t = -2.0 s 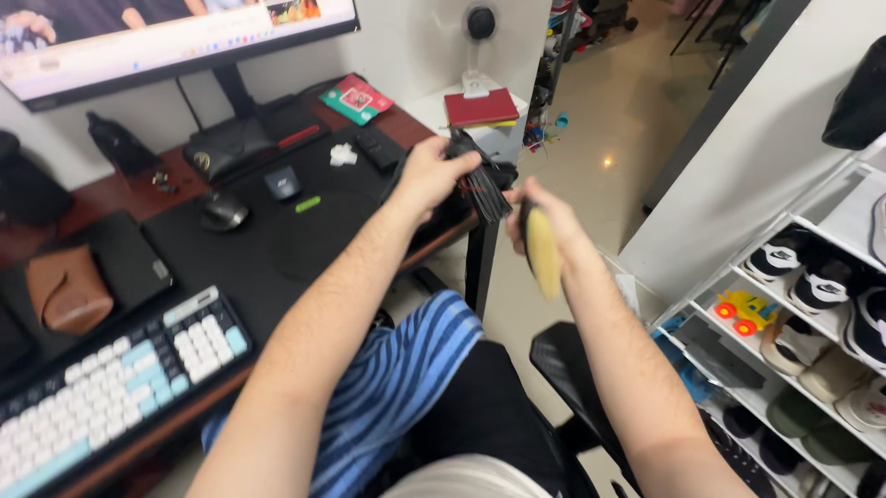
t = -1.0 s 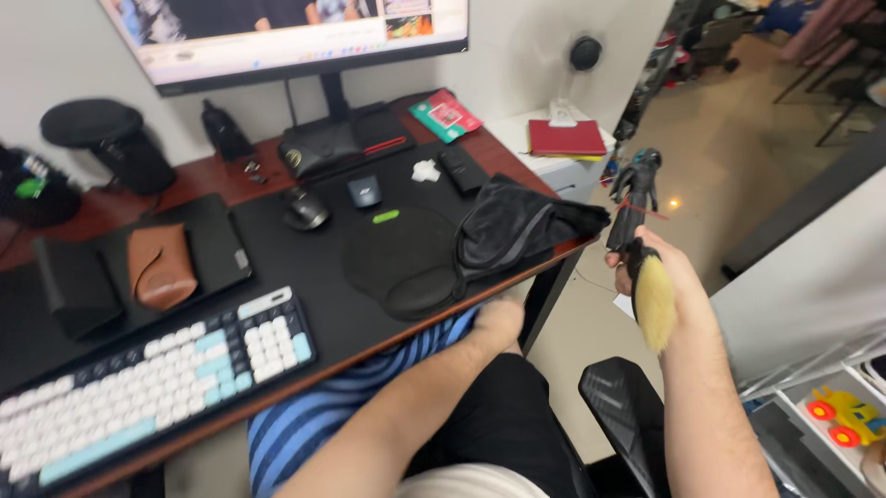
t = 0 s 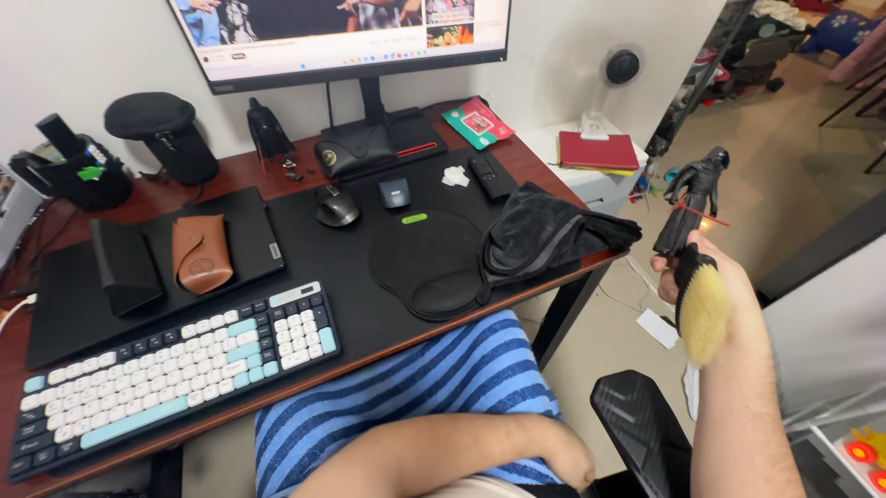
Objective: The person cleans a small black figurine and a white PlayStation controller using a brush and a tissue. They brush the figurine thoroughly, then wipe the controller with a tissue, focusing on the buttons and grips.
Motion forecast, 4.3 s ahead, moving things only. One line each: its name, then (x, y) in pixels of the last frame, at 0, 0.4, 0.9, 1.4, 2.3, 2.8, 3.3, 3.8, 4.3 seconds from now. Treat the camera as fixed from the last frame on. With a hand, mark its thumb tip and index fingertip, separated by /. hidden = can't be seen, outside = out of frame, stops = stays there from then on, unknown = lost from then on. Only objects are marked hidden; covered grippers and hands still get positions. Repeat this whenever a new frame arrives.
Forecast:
black figurine with red lightsaber: (691, 203) (685, 230) (652, 256) (645, 274) (639, 241) (635, 245) (635, 273) (645, 270) (654, 255)
black brush with yellow bristles: (698, 302) (681, 335) (672, 349) (758, 269) (688, 275) (711, 294) (695, 260) (699, 273) (728, 285)
blue striped towel: (415, 391) (466, 422) stops
left hand: (583, 496)/(580, 490) (624, 270)/(608, 262) (656, 239)/(662, 226) (657, 267)/(652, 250) (648, 239)/(642, 226) (638, 229)/(632, 217) (644, 259)/(637, 245) (656, 259)/(645, 246) (655, 251)/(656, 227)
right hand: (692, 233)/(672, 244) (690, 257)/(676, 260) (664, 277)/(648, 280) (802, 263)/(803, 268) (705, 271)/(725, 276) (720, 273)/(743, 284) (718, 261)/(736, 263) (717, 264)/(739, 261) (764, 271)/(769, 276)

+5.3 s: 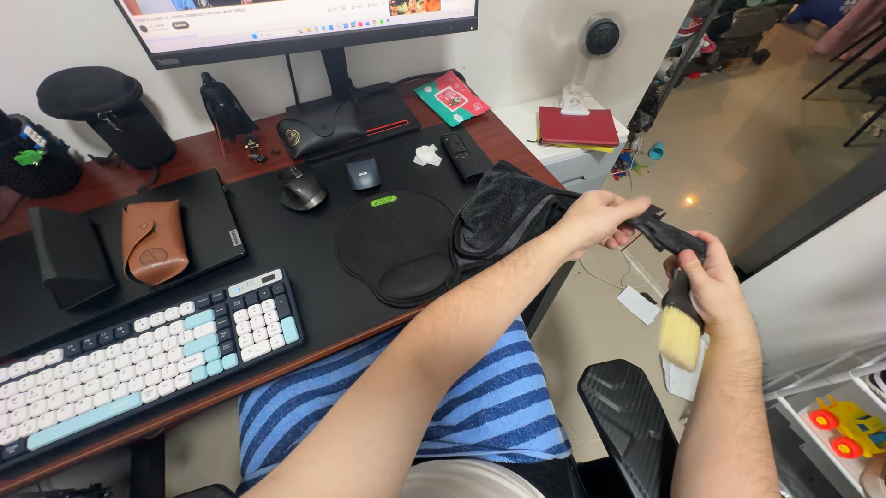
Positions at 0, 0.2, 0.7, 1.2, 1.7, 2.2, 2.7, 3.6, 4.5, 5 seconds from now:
black figurine with red lightsaber: (662, 232) (667, 235) (638, 230) (623, 219) (644, 218) (634, 217) (620, 215) (634, 254) (637, 238) (630, 228)
black brush with yellow bristles: (680, 315) (680, 313) (707, 244) (679, 242) (722, 261) (713, 231) (687, 234) (705, 243) (717, 247) (744, 231)
left hand: (643, 205)/(638, 222) (639, 217)/(635, 225) (636, 233)/(636, 217) (627, 228)/(625, 217) (626, 221)/(624, 207) (626, 222)/(621, 211) (621, 224)/(615, 210) (651, 249)/(639, 239) (646, 238)/(636, 221) (638, 219)/(636, 200)
right hand: (684, 250)/(685, 236) (678, 252)/(688, 228) (739, 230)/(729, 239) (715, 236)/(727, 252) (744, 243)/(757, 270) (738, 236)/(748, 247) (716, 233)/(725, 246) (725, 238)/(747, 244) (743, 239)/(761, 246) (800, 233)/(781, 237)

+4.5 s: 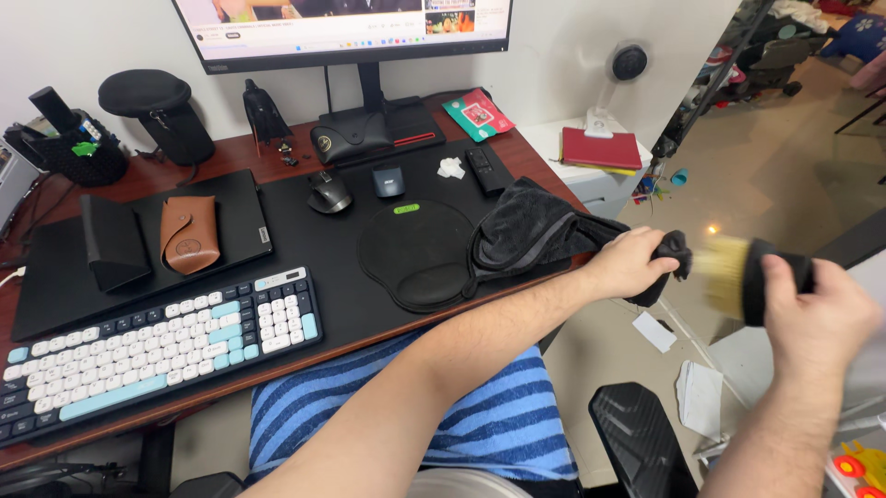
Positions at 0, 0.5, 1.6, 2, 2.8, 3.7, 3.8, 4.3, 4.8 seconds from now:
black figurine with red lightsaber: (666, 266) (659, 256) (659, 252) (660, 270) (654, 259) (643, 263) (642, 257) (642, 265) (642, 256)
black brush with yellow bristles: (750, 281) (780, 267) (734, 272) (796, 270) (703, 287) (721, 251) (692, 287) (715, 251) (684, 279)
left hand: (675, 266)/(666, 249) (667, 247)/(666, 228) (671, 247)/(667, 246) (661, 260)/(660, 252) (654, 254)/(649, 244) (646, 254)/(644, 234) (645, 253)/(643, 229) (647, 256)/(641, 235) (647, 248)/(645, 226)
right hand: (779, 275)/(799, 283) (842, 273)/(821, 276) (776, 276)/(740, 247) (836, 273)/(839, 271) (704, 285)/(733, 284) (731, 258)/(757, 256) (702, 281)/(735, 283) (730, 251)/(757, 254) (692, 275)/(726, 276)

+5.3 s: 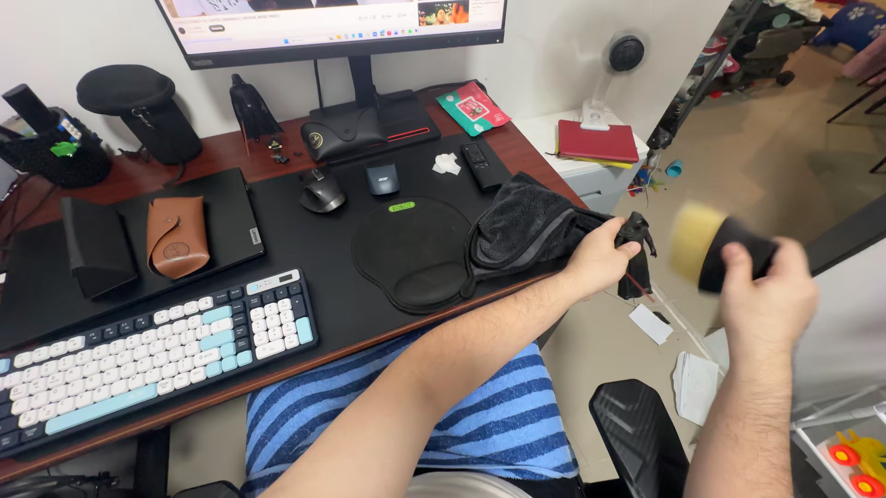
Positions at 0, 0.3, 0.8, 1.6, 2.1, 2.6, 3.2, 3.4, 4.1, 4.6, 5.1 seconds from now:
black figurine with red lightsaber: (635, 255) (636, 253) (638, 257) (635, 251) (633, 241) (631, 248) (633, 245) (634, 253) (636, 253) (622, 248) (516, 227)
black brush with yellow bristles: (718, 249) (703, 272) (690, 247) (679, 271) (684, 289) (701, 240) (705, 281) (683, 259) (689, 257) (687, 265) (561, 233)
left hand: (638, 243)/(632, 219) (639, 241)/(633, 220) (643, 241)/(638, 217) (641, 239)/(636, 220) (634, 229)/(630, 210) (637, 235)/(633, 218) (637, 234)/(636, 219) (638, 234)/(636, 217) (641, 234)/(638, 219) (627, 229)/(624, 210) (516, 210)/(515, 193)
right hand: (729, 247)/(759, 251) (705, 259)/(736, 266) (710, 255)/(730, 252) (685, 270)/(714, 273) (688, 272)/(717, 271) (723, 247)/(742, 252) (710, 267)/(746, 281) (697, 260)/(726, 263) (703, 258)/(730, 263) (698, 260)/(725, 264) (573, 231)/(595, 220)

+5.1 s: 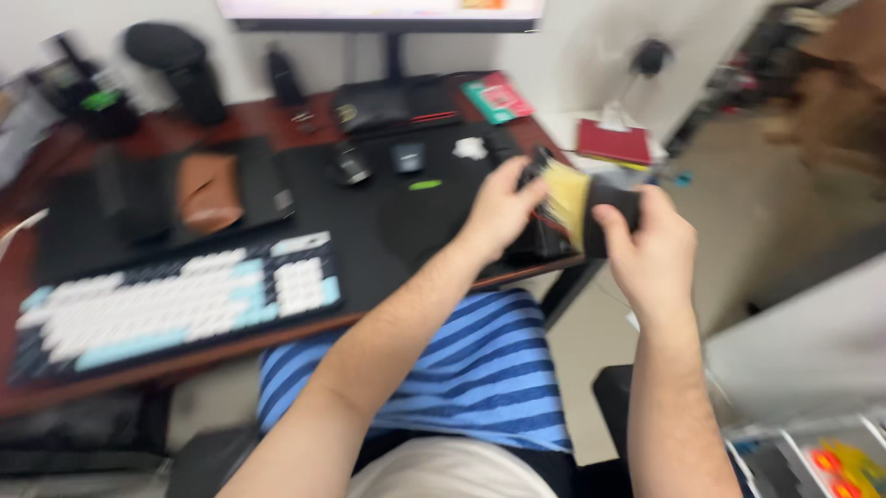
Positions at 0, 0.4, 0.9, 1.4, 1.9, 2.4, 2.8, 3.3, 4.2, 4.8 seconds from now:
black figurine with red lightsaber: (543, 205) (113, 314) outside outside outside outside outside outside outside outside
black brush with yellow bristles: (590, 212) (133, 290) outside outside outside outside outside outside outside outside
left hand: (545, 188)/(545, 170) (104, 291)/(93, 266) outside outside outside outside outside outside outside outside
right hand: (602, 210)/(625, 200) (155, 266)/(180, 244) outside outside outside outside outside outside outside outside

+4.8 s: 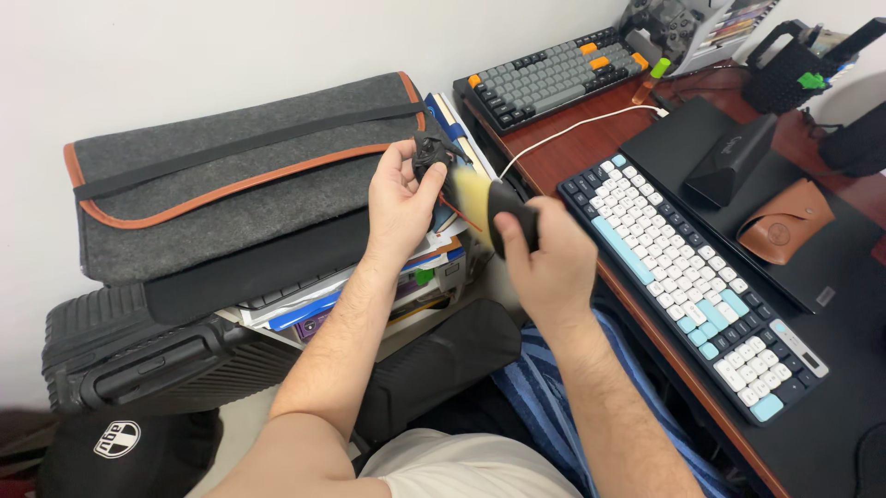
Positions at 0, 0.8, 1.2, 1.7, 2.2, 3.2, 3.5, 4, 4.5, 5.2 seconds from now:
black figurine with red lightsaber: (435, 166) (455, 186) (458, 184) (568, 171) outside outside outside outside outside outside
black brush with yellow bristles: (496, 212) (513, 187) (517, 204) (591, 256) outside outside stops
left hand: (440, 166)/(433, 145) (456, 179)/(452, 154) (462, 176)/(462, 154) (575, 160)/(579, 142) outside outside outside outside outside outside
right hand: (503, 219)/(522, 217) (524, 202)/(548, 195) (526, 210)/(549, 207) (586, 236)/(613, 243) outside outside outside outside outside outside

